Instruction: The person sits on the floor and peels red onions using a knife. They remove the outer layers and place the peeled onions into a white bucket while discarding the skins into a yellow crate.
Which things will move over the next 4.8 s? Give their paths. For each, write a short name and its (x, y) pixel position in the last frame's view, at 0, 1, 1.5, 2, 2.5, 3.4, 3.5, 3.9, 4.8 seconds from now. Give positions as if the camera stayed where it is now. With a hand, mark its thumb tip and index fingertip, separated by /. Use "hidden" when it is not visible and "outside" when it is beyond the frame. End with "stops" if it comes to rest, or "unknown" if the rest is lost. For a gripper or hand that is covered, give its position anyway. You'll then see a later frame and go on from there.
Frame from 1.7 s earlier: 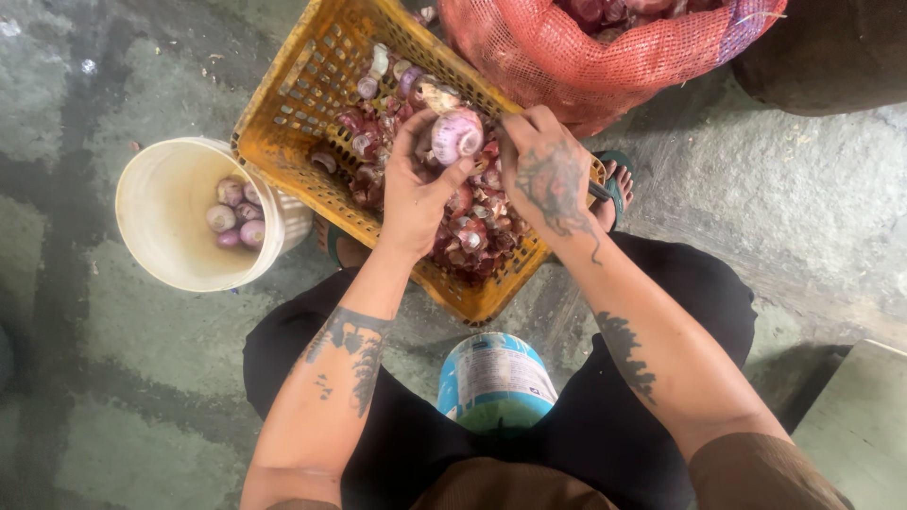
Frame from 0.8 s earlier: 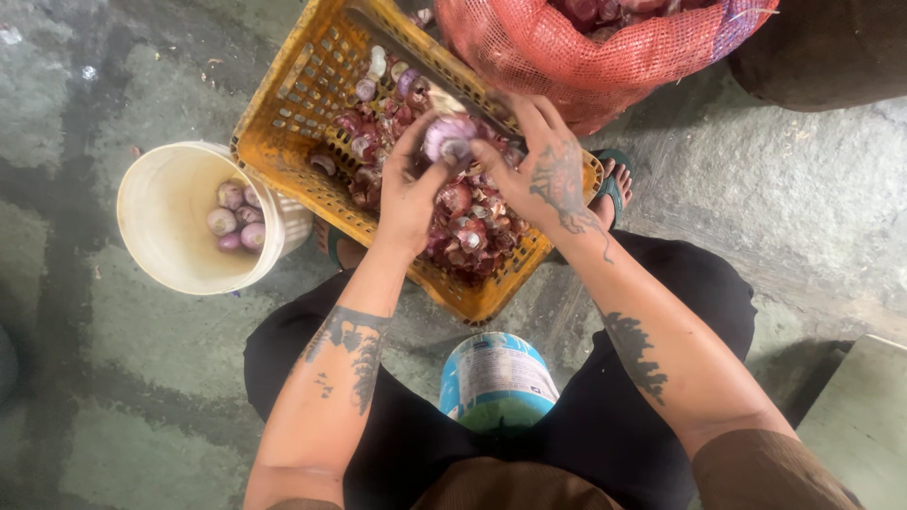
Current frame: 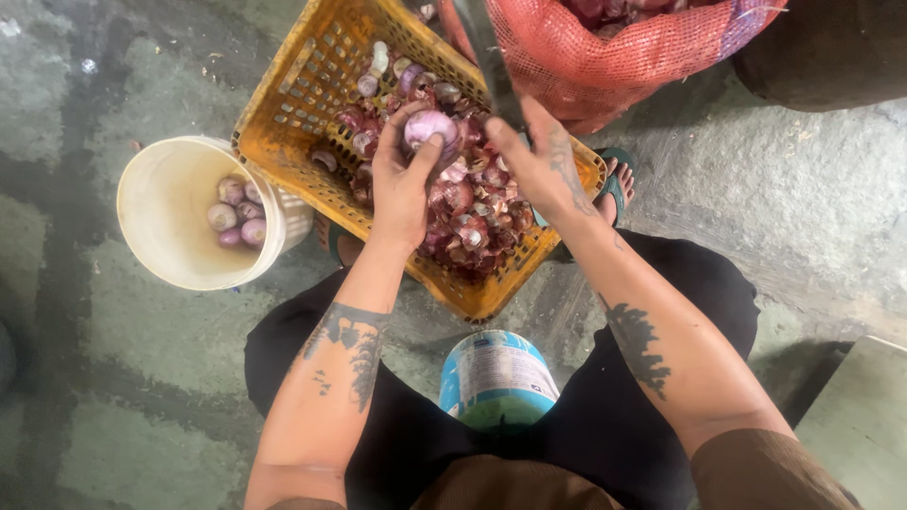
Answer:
long kitchen knife: (496, 78) (433, 127) (483, 81) (422, 132) (421, 132) (486, 93) (461, 122) hidden hidden
peeled purple onion: (429, 135) (432, 130) (459, 140) (442, 130) (444, 130) (400, 119) (297, 114) hidden hidden
left hand: (440, 141)/(426, 105) (468, 153)/(424, 96) (475, 166)/(448, 102) (465, 157)/(433, 97) (466, 155)/(434, 99) (416, 142)/(381, 77) (321, 146)/(266, 86) (209, 216)/(120, 214) outside
right hand: (485, 138)/(505, 120) (491, 147)/(485, 126) (486, 131)/(498, 117) (482, 148)/(483, 135) (481, 145)/(481, 135) (493, 155)/(508, 135) (485, 168)/(499, 139) (481, 173)/(494, 165) (465, 199)/(463, 201)

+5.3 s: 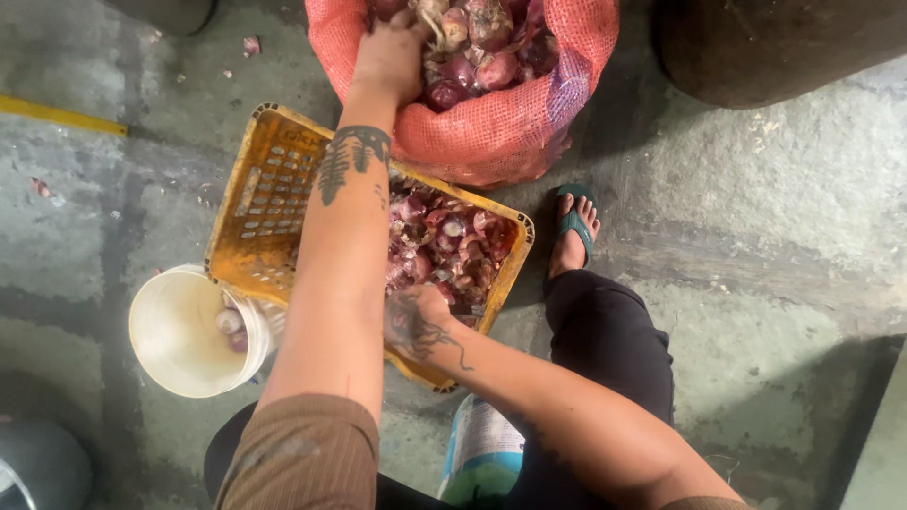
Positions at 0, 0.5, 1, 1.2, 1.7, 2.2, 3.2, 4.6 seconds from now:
long kitchen knife: hidden (388, 279) (415, 225) (361, 229) (338, 224) (338, 216) (302, 301) (361, 220)
red onion with papery skin: hidden (401, 55) (363, 280) (372, 269) (352, 273) (349, 260) (327, 251) (349, 266)
left hand: (412, 67)/(424, 34) (407, 87)/(392, 33) (343, 265)/(361, 257) (343, 259)/(365, 247) (356, 277)/(356, 245) (353, 263)/(343, 232) (309, 251)/(319, 232) (348, 271)/(345, 235)
right hand: (400, 291)/(397, 299) (410, 286)/(415, 279) (441, 249)/(445, 232) (383, 286)/(400, 246) (363, 308)/(386, 247) (369, 286)/(394, 253) (355, 327)/(353, 307) (366, 294)/(395, 250)

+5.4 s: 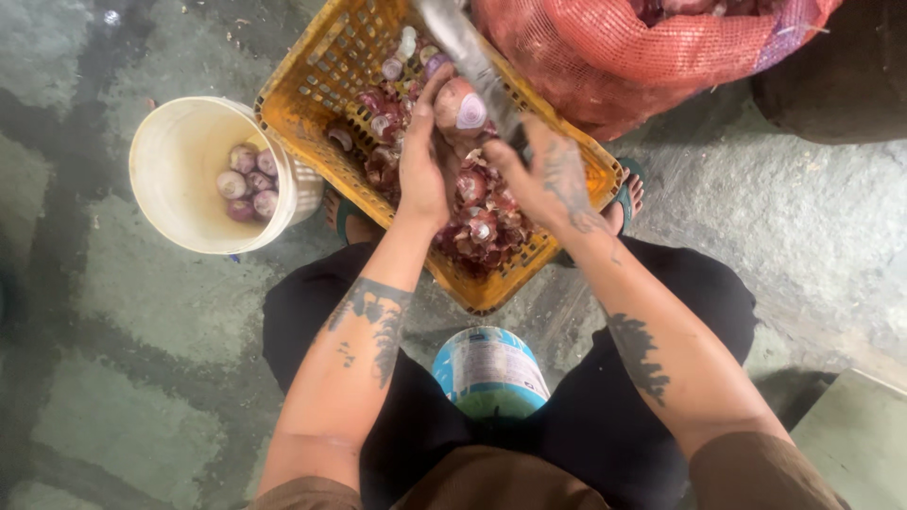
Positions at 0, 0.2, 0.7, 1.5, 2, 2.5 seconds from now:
long kitchen knife: (485, 82) (520, 84) (491, 126) (509, 123) stops
red onion with papery skin: (459, 108) (458, 111) (470, 125) (470, 119) (470, 121) (483, 132)
left hand: (436, 108)/(450, 75) (465, 124)/(448, 73) (492, 148)/(476, 101) (492, 151)/(455, 89) (492, 151)/(463, 90) (496, 158)/(480, 99)
right hand: (487, 146)/(511, 132) (530, 114)/(537, 118) (515, 137)/(511, 122) (522, 135)/(523, 123) (522, 127)/(525, 120) (525, 120)/(529, 121)

